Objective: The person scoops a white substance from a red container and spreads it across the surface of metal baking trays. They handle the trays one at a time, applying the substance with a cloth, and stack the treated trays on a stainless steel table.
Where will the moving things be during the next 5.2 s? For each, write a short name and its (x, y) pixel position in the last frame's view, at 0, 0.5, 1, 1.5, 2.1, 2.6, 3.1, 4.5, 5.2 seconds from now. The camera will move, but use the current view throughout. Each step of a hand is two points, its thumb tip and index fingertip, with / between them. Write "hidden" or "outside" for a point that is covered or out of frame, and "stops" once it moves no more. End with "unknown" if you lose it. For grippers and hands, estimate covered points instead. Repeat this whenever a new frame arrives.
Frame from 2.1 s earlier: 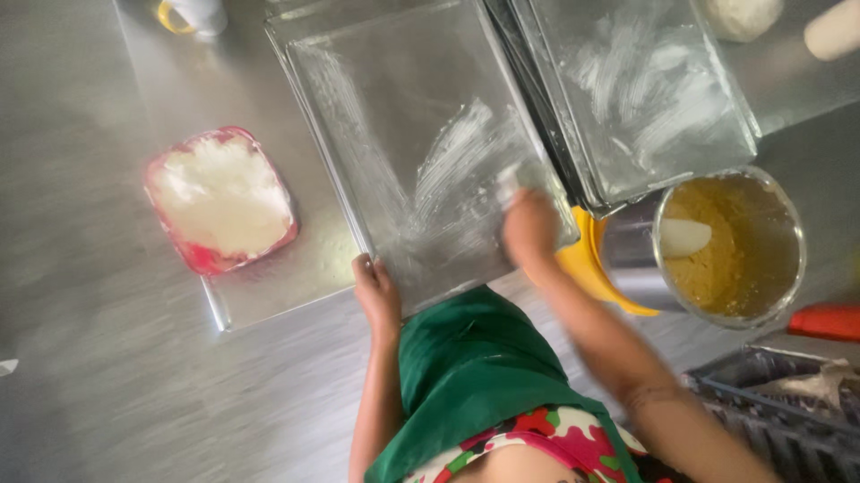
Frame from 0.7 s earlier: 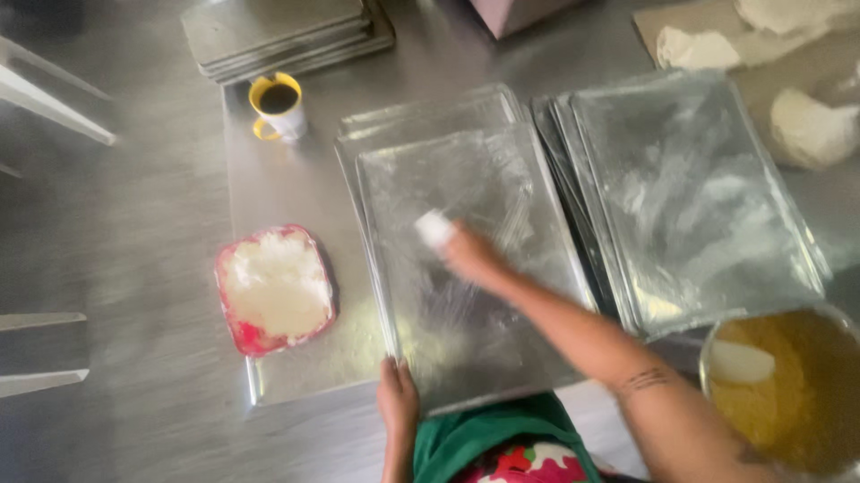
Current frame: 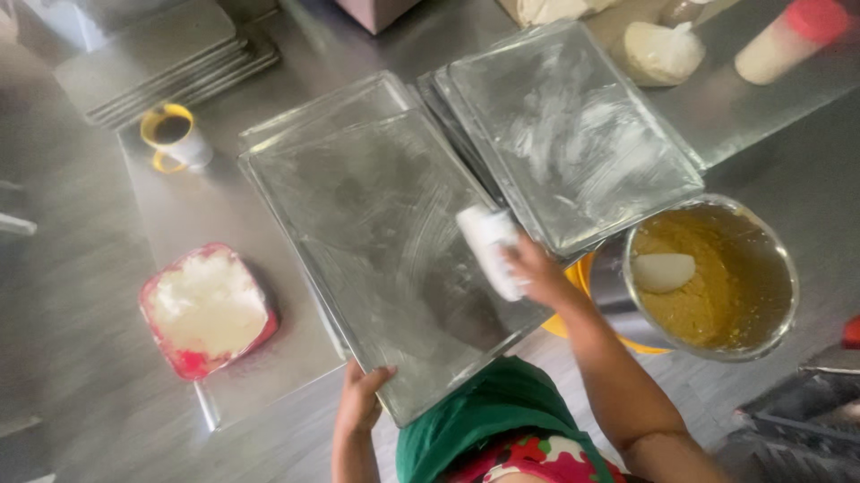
white grease-covered cloth: (490, 250) (694, 239) (522, 185) (169, 265) (278, 272) (426, 204) (348, 252) (401, 273) (365, 325)
metal baking tray: (396, 255) (560, 159) (539, 130) stops
metal baking tray: (329, 110) (329, 110) (329, 110) (329, 110) (329, 110) (329, 110) (348, 210) (384, 216) (390, 251)
left hand: (386, 369)/(386, 346) (521, 230)/(519, 235) (345, 301)/(351, 296) (258, 341)/(227, 350) (262, 361)/(238, 362) (364, 366)/(371, 362) (349, 358)/(348, 350) (388, 355)/(399, 355) (360, 351)/(351, 335)
right hand: (500, 250)/(496, 243) (705, 240)/(704, 228) (529, 185)/(518, 179) (196, 270)/(189, 251) (271, 263)/(265, 268) (428, 194)/(418, 189) (361, 252)/(353, 238) (417, 279)/(416, 278) (396, 319)/(399, 315)

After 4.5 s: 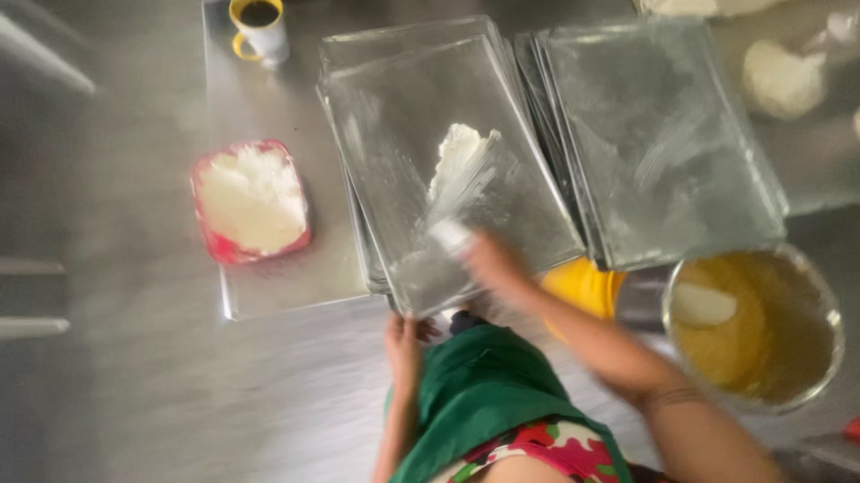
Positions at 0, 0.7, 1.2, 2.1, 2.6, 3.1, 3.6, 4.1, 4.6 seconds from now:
white grease-covered cloth: (450, 237) (400, 278) (349, 230) (525, 154) (680, 226) (822, 259) (695, 193) (509, 179) (598, 175)
metal baking tray: (446, 172) (443, 207) (440, 202) (446, 227) (452, 234) (648, 163) (688, 139) stops
metal baking tray: (403, 39) (403, 39) (403, 39) (403, 39) (403, 39) (403, 39) (403, 39) (403, 39) (432, 122)
left hand: (410, 313)/(419, 317) (385, 300)/(379, 281) (395, 303)/(386, 289) (389, 305)/(383, 299) (401, 311)/(387, 295) (579, 211)/(568, 202) (417, 247)/(386, 232) (364, 237)/(353, 237) (354, 226)/(345, 227)
right hand: (464, 250)/(463, 248) (434, 283)/(437, 280) (374, 231)/(379, 224) (518, 178)/(522, 178) (679, 234)/(676, 230) (825, 262)/(826, 250) (700, 193)/(696, 183) (511, 187)/(507, 169) (602, 177)/(601, 162)

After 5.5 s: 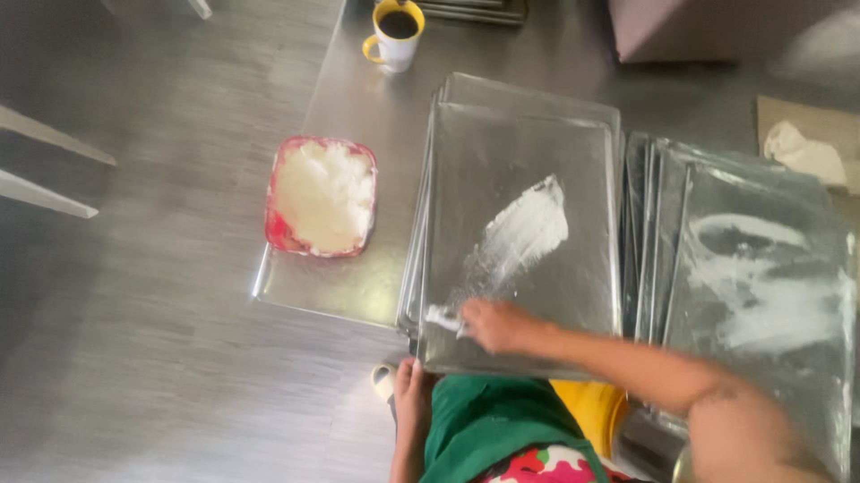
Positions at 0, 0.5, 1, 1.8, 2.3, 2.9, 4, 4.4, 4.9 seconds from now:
white grease-covered cloth: (445, 319) (447, 280) (453, 276) (544, 214) (469, 228) (471, 154) (619, 390) (701, 456) (706, 433)
metal baking tray: (521, 241) (511, 243) (508, 237) (500, 255) (501, 278) (501, 283) (517, 261) (709, 278) (739, 281)
left hand: (417, 364)/(426, 364) (424, 376)/(429, 377) (421, 360)/(426, 362) (438, 395)/(438, 376) (425, 364)/(418, 357) (430, 362)/(424, 356) (437, 363)/(423, 327) (602, 349)/(597, 310) (559, 317)/(553, 275)
right hand: (467, 331)/(467, 318) (445, 302)/(448, 295) (464, 300)/(471, 298) (549, 220)/(554, 216) (488, 239)/(491, 235) (475, 164)/(483, 161) (618, 409)/(622, 396) (709, 480)/(714, 443) (704, 458)/(705, 444)

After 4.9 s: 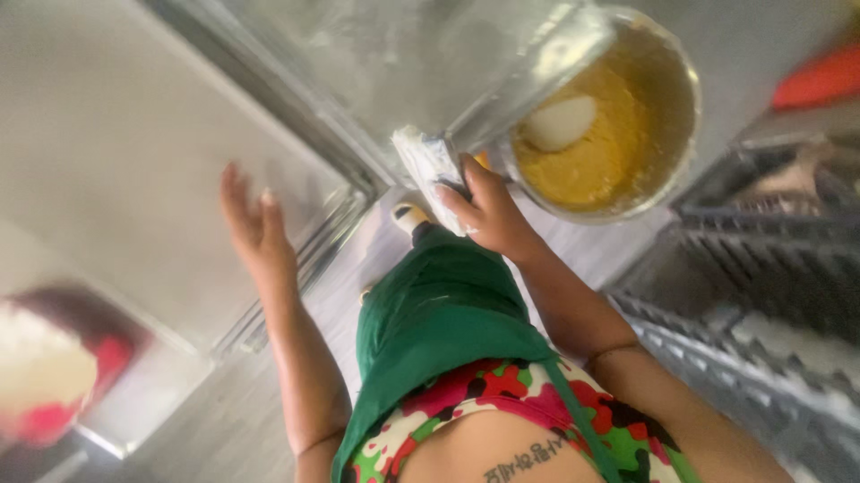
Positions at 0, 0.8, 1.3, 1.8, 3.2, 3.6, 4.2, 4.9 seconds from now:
white grease-covered cloth: (433, 174) (217, 288) (63, 173) (3, 266) (174, 192) (121, 27) (101, 126) (270, 164)
metal baking tray: (141, 168) (141, 168) (141, 168) (141, 168) (183, 129) (228, 143) (278, 153) (250, 161)
left hand: (270, 202)/(230, 176) (239, 315)/(226, 317) (250, 320)/(238, 320) (144, 377)/(149, 366) (227, 270)/(206, 265) (248, 279)/(216, 267) (258, 284)/(225, 267) (240, 297)/(208, 285)
right hand: (442, 195)/(446, 180) (236, 290)/(236, 271) (90, 181)/(83, 166) (31, 263)/(28, 245) (199, 207)/(206, 203) (150, 51)/(155, 44) (128, 134)/(131, 131) (297, 180)/(305, 170)

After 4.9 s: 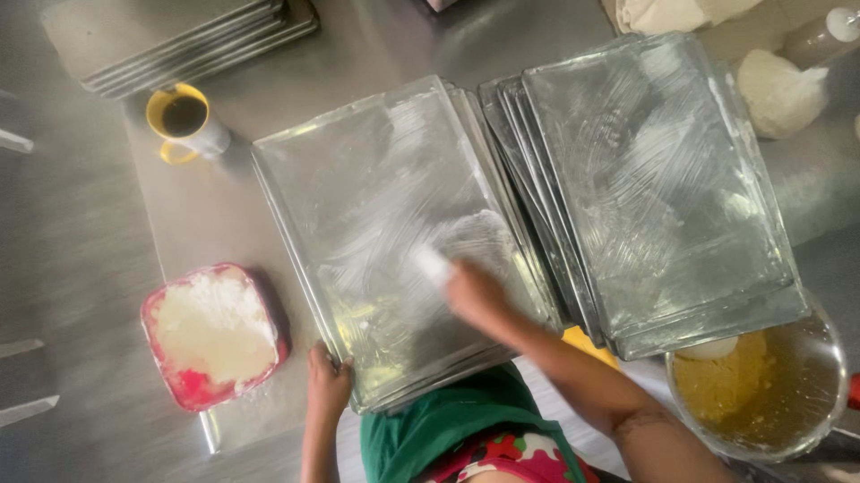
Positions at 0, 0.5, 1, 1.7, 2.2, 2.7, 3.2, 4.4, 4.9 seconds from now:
white grease-covered cloth: (431, 264) (519, 216) (583, 214) (787, 199) (484, 145) (357, 318) (287, 284) (337, 327) (336, 332)
metal baking tray: (396, 239) (410, 238) (468, 245) (657, 204) (651, 175) stops
metal baking tray: hidden hidden (404, 221) (404, 221) (404, 221) (404, 221) (404, 221) (404, 221) (396, 203)
left hand: (348, 363)/(325, 342) (367, 345)/(339, 331) (405, 316)/(391, 323) (590, 271)/(576, 261) (383, 383)/(366, 371) (369, 375)/(368, 377) (360, 378)/(360, 382) (351, 361)/(341, 361) (360, 364)/(355, 361)
right hand: (452, 288)/(458, 279) (512, 223)/(532, 214) (582, 218)/(603, 213) (785, 201)/(798, 202) (502, 162)/(506, 157) (374, 321)/(377, 303) (322, 294)/(321, 283) (365, 329)/(375, 323) (361, 346)/(365, 340)

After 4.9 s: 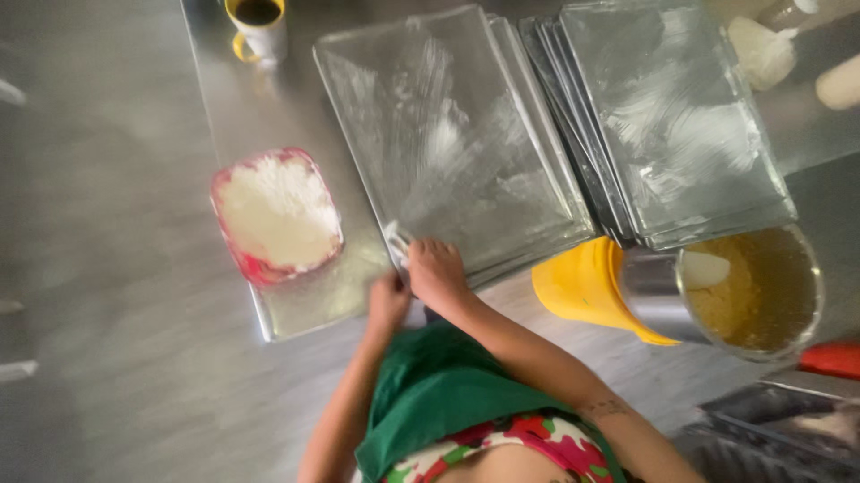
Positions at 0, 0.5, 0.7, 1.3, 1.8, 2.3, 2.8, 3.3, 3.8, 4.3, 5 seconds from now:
white grease-covered cloth: (396, 243) (522, 180) (383, 249) (334, 170) (393, 202) (797, 305) (827, 307) (663, 193) (242, 171) (406, 151) (388, 148)
metal baking tray: (437, 145) (454, 207) (442, 212) (453, 209) (452, 216) (473, 204) (655, 161) (669, 120) stops
metal baking tray: hidden (432, 58) (432, 58) (432, 58) (432, 58) (432, 58) (432, 58) (432, 58) (432, 58) (432, 58) (464, 152)
left hand: (413, 283)/(406, 282) (397, 288)/(396, 273) (382, 276)/(379, 277) (393, 279)/(392, 273) (395, 281)/(390, 273) (473, 275)/(450, 239) (615, 194)/(605, 179) (442, 231)/(441, 220) (293, 284)/(263, 281) (363, 299)/(355, 291) (430, 295)/(409, 295)
right hand: (420, 256)/(424, 250) (521, 195)/(528, 192) (414, 251)/(418, 248) (358, 180)/(362, 178) (408, 223)/(411, 217) (797, 306)/(810, 293) (828, 310)/(838, 300) (666, 194)/(659, 191) (271, 184)/(268, 169) (419, 139)/(404, 144) (415, 149)/(415, 140)

